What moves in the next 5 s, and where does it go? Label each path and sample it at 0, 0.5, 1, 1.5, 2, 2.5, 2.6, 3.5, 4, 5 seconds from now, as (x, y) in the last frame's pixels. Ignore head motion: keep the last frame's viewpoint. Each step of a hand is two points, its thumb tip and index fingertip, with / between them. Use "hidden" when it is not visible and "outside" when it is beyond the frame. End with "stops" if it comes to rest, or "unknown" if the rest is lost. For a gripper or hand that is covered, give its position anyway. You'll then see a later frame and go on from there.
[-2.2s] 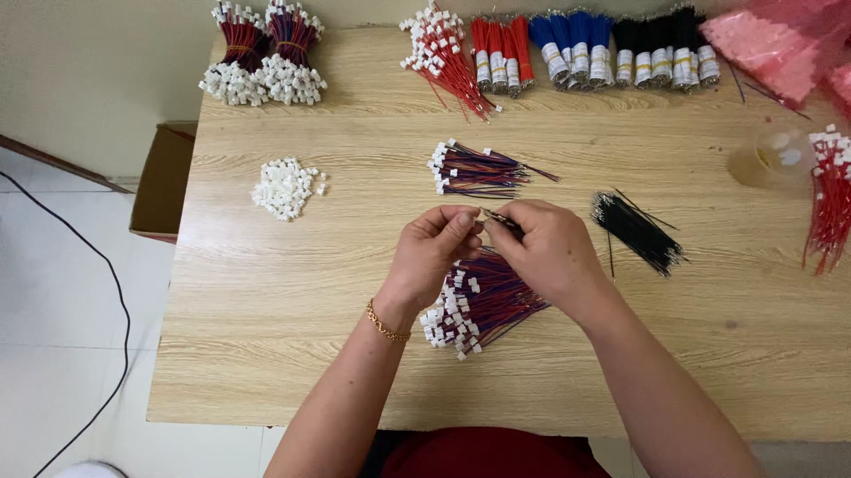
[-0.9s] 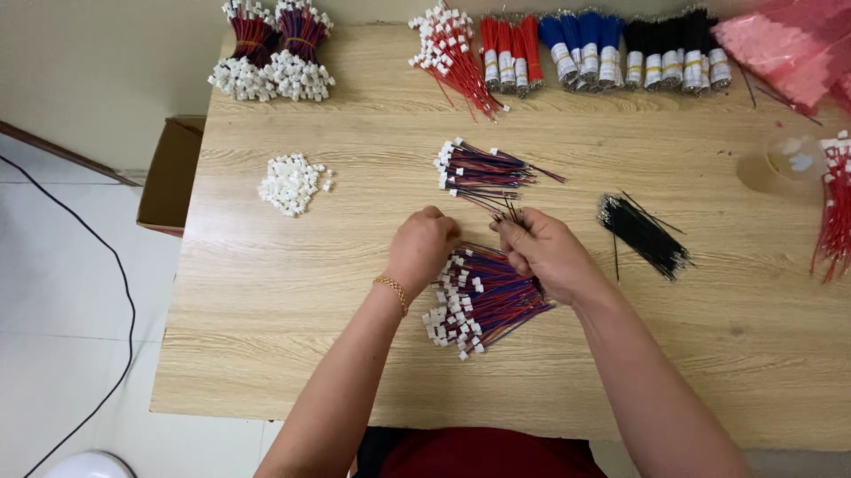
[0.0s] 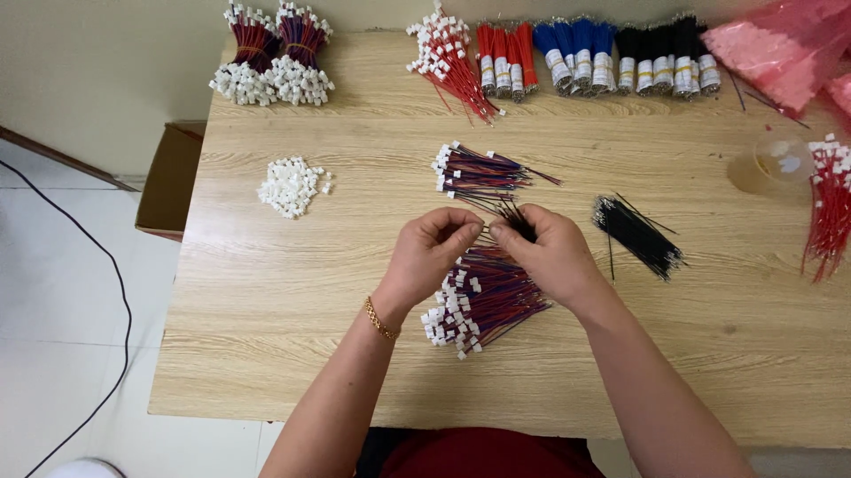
bunch of black wires: (519, 223) (519, 223) (515, 223) (514, 221) (540, 196) (515, 221) (518, 223) (527, 228) (520, 228) (591, 201)
red and blue lead with white connector: (485, 234) (486, 229) (484, 231) (490, 230) (483, 205) (483, 205) (483, 205) hidden hidden hidden
red and blue lead with white connector: hidden hidden hidden hidden (471, 239) (470, 238) (475, 225) (491, 229) (490, 229) (483, 209)
left hand: (477, 228)/(480, 221) (469, 226)/(477, 214) (469, 228)/(477, 216) (484, 224)/(490, 212) (439, 220)/(440, 196) (445, 237)/(441, 225) (451, 239)/(456, 226) (470, 228)/(480, 214) (467, 228)/(475, 219) (453, 218)/(455, 185)
right hand: (496, 232)/(497, 228) (496, 228)/(500, 227) (488, 231)/(495, 228) (493, 219)/(500, 216) (538, 197)/(531, 205) (501, 224)/(501, 234) (498, 227)/(499, 229) (502, 226)/(512, 222) (493, 234)/(501, 233) (586, 204)/(576, 205)

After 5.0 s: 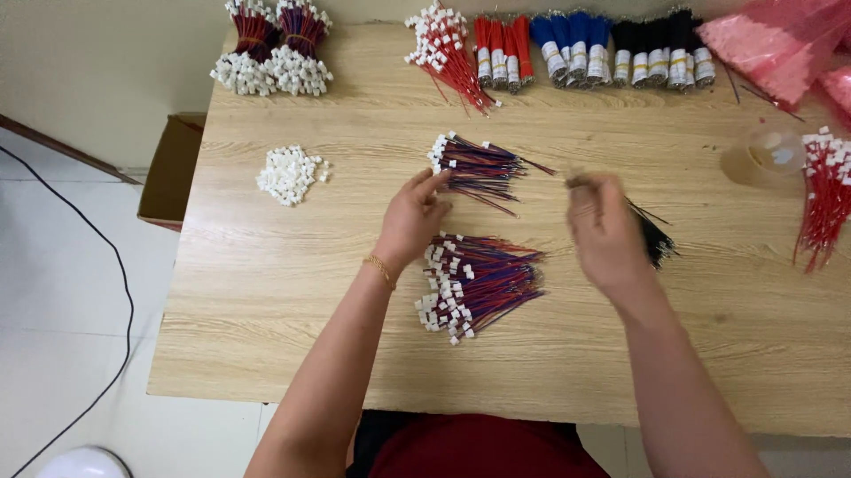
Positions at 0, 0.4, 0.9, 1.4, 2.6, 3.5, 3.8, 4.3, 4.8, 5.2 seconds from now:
bunch of black wires: (580, 186) (513, 228) (500, 219) (500, 222) (488, 217) (483, 221) (482, 223) (550, 169) (566, 214) (571, 215)
red and blue lead with white connector: hidden (481, 239) (483, 236) (481, 233) (469, 230) (467, 228) (468, 230) (481, 201) stops
left hand: (447, 207)/(449, 173) (465, 238)/(464, 234) (462, 235)/(468, 224) (471, 235)/(473, 227) (451, 218)/(463, 217) (453, 222)/(460, 219) (456, 228)/(463, 225) (442, 196)/(448, 189) (448, 238)/(450, 228) (447, 239)/(448, 231)
right hand: (574, 189)/(566, 190) (513, 232)/(506, 238) (504, 220)/(497, 232) (478, 233)/(478, 230) (468, 230)/(477, 226) (469, 229)/(480, 227) (464, 233)/(474, 232) (539, 181)/(527, 183) (562, 206)/(552, 201) (562, 214)/(553, 210)

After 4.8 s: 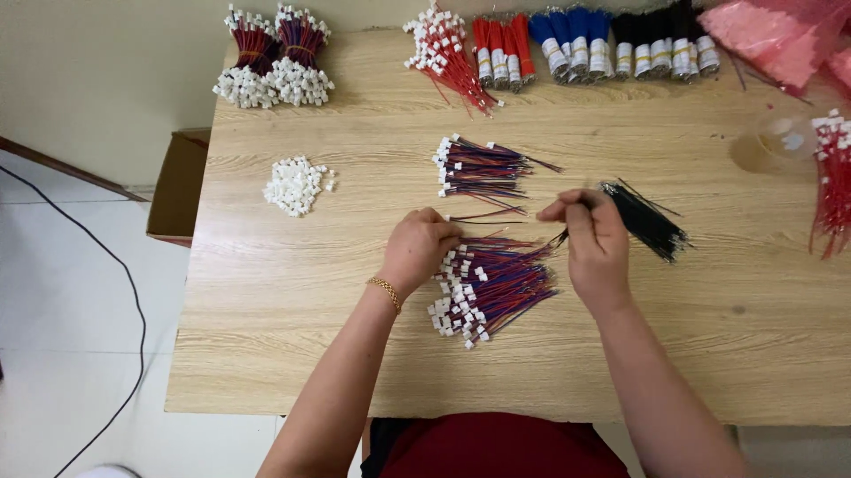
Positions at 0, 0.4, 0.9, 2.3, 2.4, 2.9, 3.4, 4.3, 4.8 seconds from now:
bunch of black wires: (577, 212) (582, 213) (529, 201) (509, 220) (509, 220) (510, 218) (501, 217) (484, 248) (501, 240)
red and blue lead with white connector: (489, 239) (488, 238) (490, 223) (485, 227) (485, 227) (486, 227) (483, 226) (482, 216) (482, 216)
left hand: (457, 242)/(458, 232) (456, 242)/(456, 234) (457, 224)/(464, 213) (460, 228)/(454, 214) (463, 229)/(455, 215) (466, 229)/(457, 214) (476, 227)/(466, 215) (441, 258)/(443, 247) (454, 257)/(452, 251)
right hand: (573, 205)/(562, 201) (573, 212)/(563, 209) (521, 200)/(511, 220) (490, 227)/(495, 221) (488, 227)/(494, 222) (489, 225)/(499, 222) (483, 223)/(494, 220) (481, 256)/(483, 249) (491, 244)/(490, 242)

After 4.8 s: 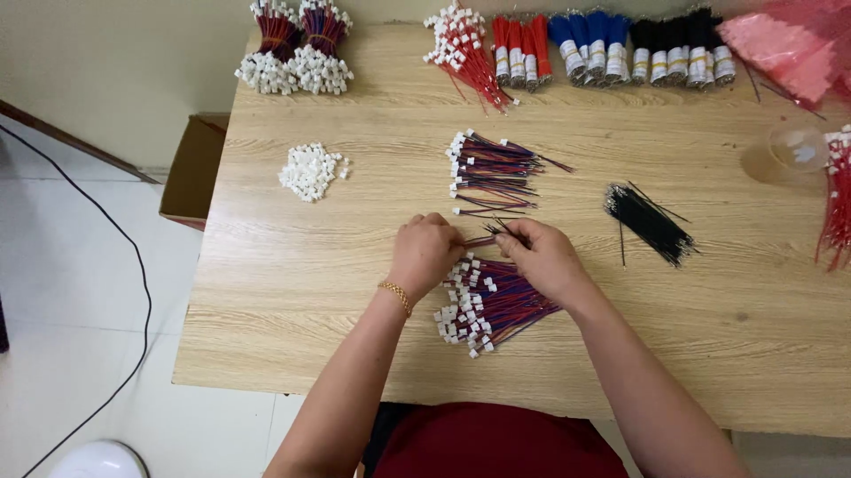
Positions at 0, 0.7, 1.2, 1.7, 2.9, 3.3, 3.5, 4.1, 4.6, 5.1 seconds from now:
bunch of black wires: (511, 234) (516, 234) (526, 230) (525, 222) (512, 223) (509, 231) (513, 230) (517, 226) (512, 226) (509, 229)
red and blue lead with white connector: (480, 242) (489, 233) (496, 238) (491, 229) (488, 211) (488, 211) hidden hidden hidden hidden
left hand: (463, 250)/(461, 244) (475, 231)/(479, 222) (483, 233)/(490, 223) (472, 224)/(486, 214) (449, 254)/(452, 235) (455, 239)/(460, 226) (472, 236)/(477, 222) (477, 228)/(479, 210) (470, 230)/(476, 221) (474, 230)/(479, 218)

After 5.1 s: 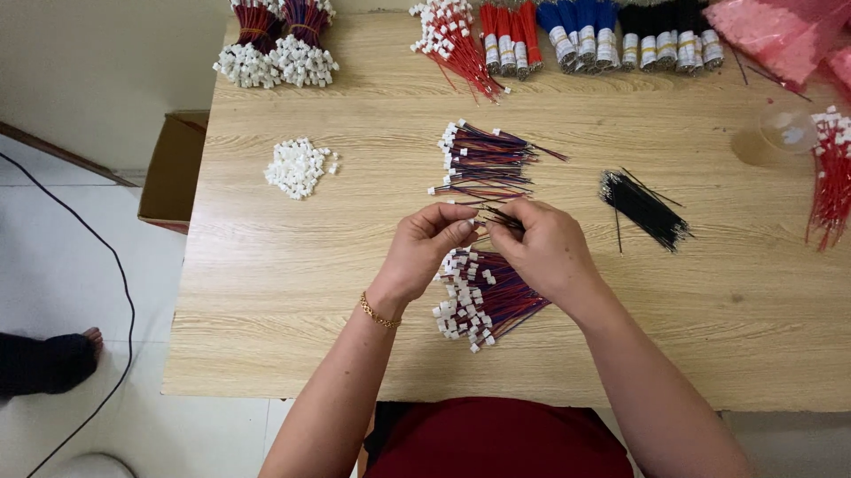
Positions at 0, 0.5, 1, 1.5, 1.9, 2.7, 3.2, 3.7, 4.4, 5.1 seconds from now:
bunch of black wires: (507, 220) (504, 220) (550, 179) (492, 227) (495, 227) (508, 217) (509, 222) (509, 221) (513, 205) (504, 228)
red and blue lead with white connector: (484, 227) (484, 229) (487, 204) (487, 204) (487, 204) hidden hidden hidden hidden hidden
red and blue lead with white connector: hidden hidden (481, 237) (470, 242) (468, 235) (483, 230) (484, 228) (483, 229) (491, 214) (484, 204)
left hand: (471, 223)/(475, 211) (476, 226)/(479, 216) (444, 228)/(450, 194) (444, 257)/(450, 248) (436, 233)/(443, 227) (472, 227)/(477, 221) (462, 225)/(473, 218) (462, 225)/(474, 216) (471, 218)/(479, 210) (473, 251)/(471, 249)
right hand: (491, 226)/(497, 219) (488, 227)/(495, 221) (536, 183)/(531, 188) (492, 231)/(487, 229) (495, 230)/(490, 231) (494, 229)/(492, 223) (491, 228)/(494, 225) (488, 228)/(494, 222) (502, 210)/(500, 207) (498, 229)/(494, 233)

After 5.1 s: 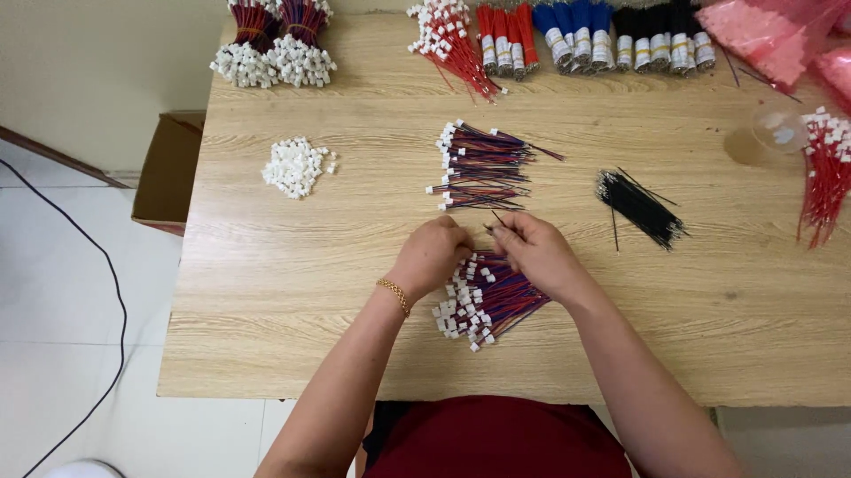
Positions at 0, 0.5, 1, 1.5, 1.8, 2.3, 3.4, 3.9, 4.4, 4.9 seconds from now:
bunch of black wires: (503, 227) (507, 222) (512, 224) (513, 227) (515, 224) (509, 228) (494, 202) (508, 214) (502, 236) (508, 220)
red and blue lead with white connector: (487, 254) (488, 245) (487, 239) (486, 234) (487, 233) (484, 232) (481, 211) (483, 212) (483, 212) hidden
red and blue lead with white connector: hidden hidden hidden hidden hidden hidden hidden (465, 245) (455, 230) (488, 221)
left hand: (471, 251)/(469, 249) (466, 238)/(472, 234) (469, 237)/(481, 226) (474, 230)/(478, 220) (475, 228)/(479, 217) (461, 220)/(465, 195) (465, 210)/(462, 190) (430, 262)/(434, 244) (422, 244)/(427, 222) (477, 228)/(479, 211)
right hand: (497, 228)/(492, 233) (495, 230)/(492, 229) (497, 230)/(496, 226) (490, 235)/(492, 224) (494, 230)/(494, 228) (486, 231)/(490, 226) (483, 208)/(481, 212) (495, 225)/(495, 219) (505, 239)/(498, 240) (500, 225)/(496, 219)

